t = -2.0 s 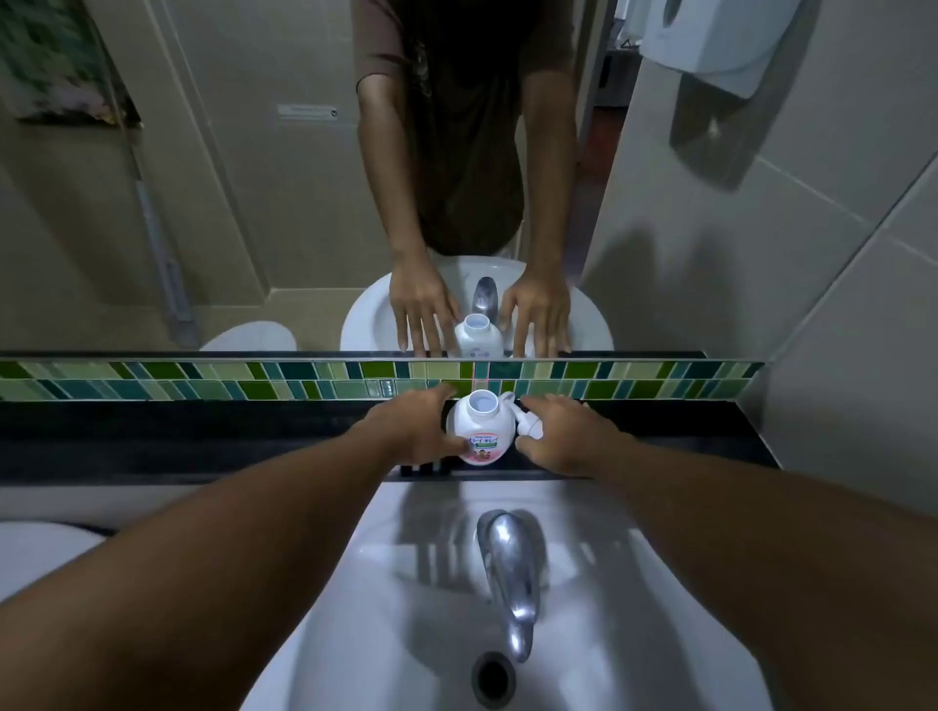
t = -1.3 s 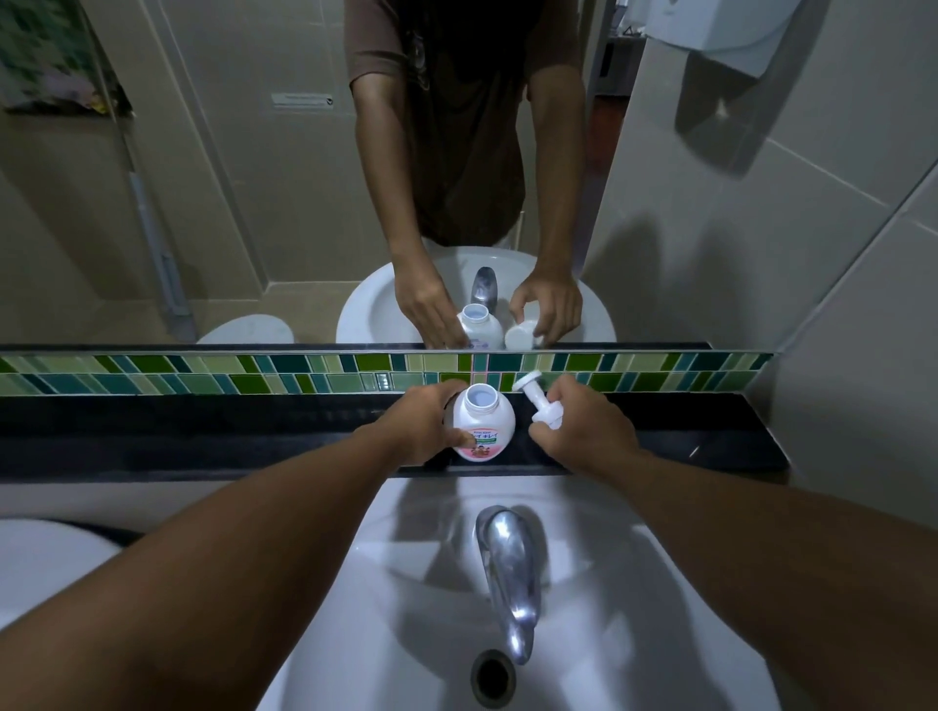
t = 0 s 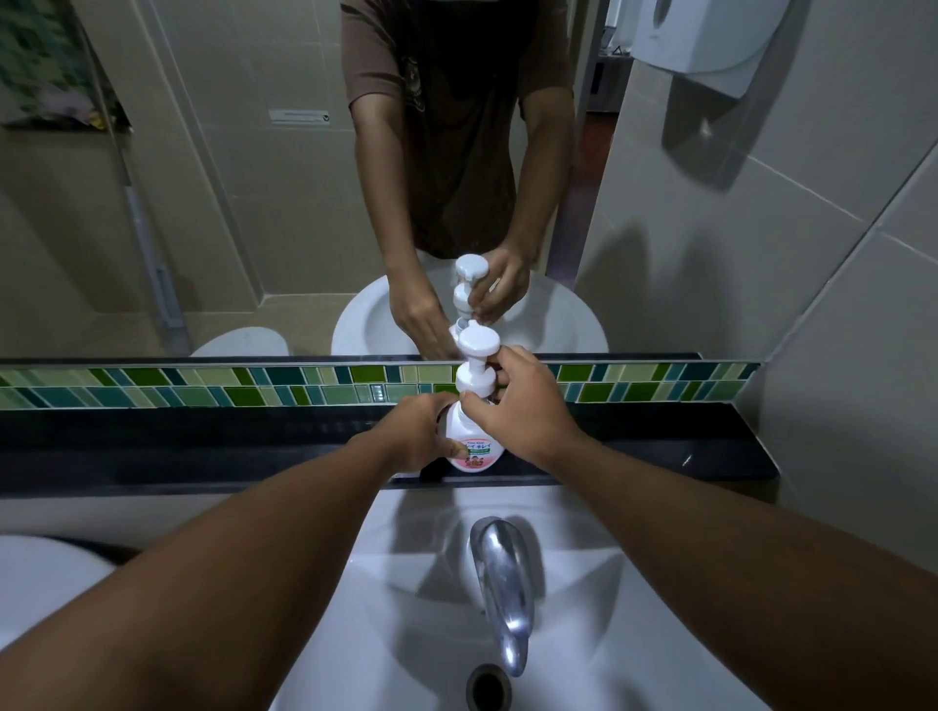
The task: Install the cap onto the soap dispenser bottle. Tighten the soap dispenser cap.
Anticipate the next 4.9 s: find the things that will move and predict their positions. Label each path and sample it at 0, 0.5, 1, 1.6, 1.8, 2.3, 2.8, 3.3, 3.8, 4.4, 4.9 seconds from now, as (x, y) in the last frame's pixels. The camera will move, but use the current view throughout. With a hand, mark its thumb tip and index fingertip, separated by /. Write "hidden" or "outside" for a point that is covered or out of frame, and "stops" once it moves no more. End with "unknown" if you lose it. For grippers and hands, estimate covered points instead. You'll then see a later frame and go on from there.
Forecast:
white soap pump cap: (476, 362) (477, 394) stops
right hand: (467, 393)/(477, 369) (465, 423)/(479, 396) (455, 432)/(481, 373) (462, 422)/(474, 392) (443, 430)/(490, 385) (475, 425)/(473, 403) (444, 424)/(486, 359) (448, 425)/(491, 362) (441, 415)/(493, 405) (440, 420)/(489, 405) (465, 423)/(471, 379)

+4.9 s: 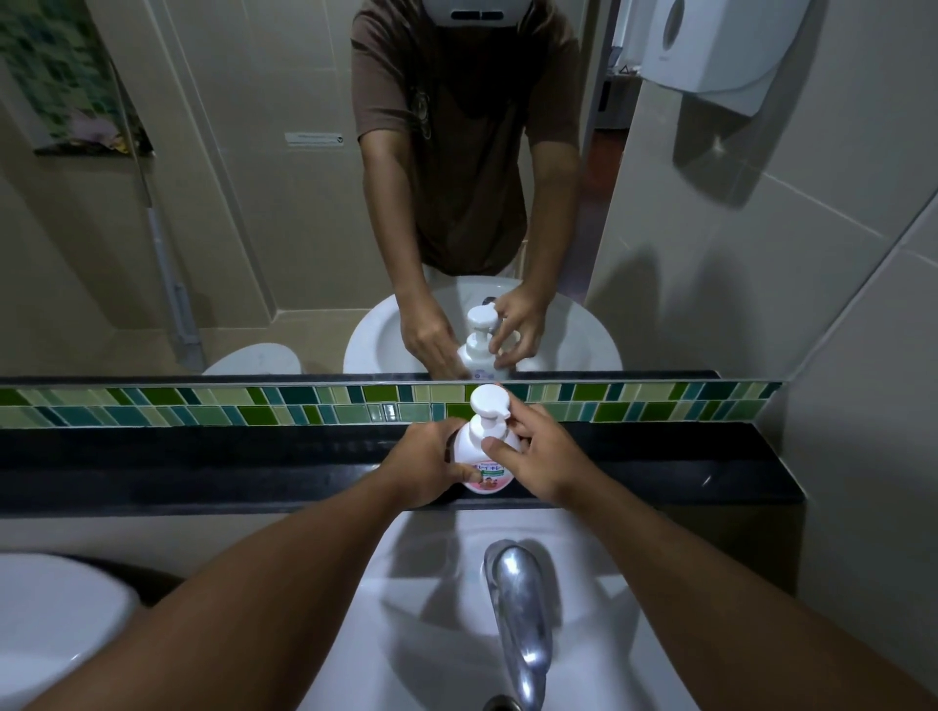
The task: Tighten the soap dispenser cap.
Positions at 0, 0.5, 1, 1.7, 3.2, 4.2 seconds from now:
right hand: (479, 444)/(484, 398) (474, 444)/(488, 420) (467, 430)/(491, 419) (479, 441)/(494, 418) (481, 418)/(486, 380) (483, 421)/(482, 382)

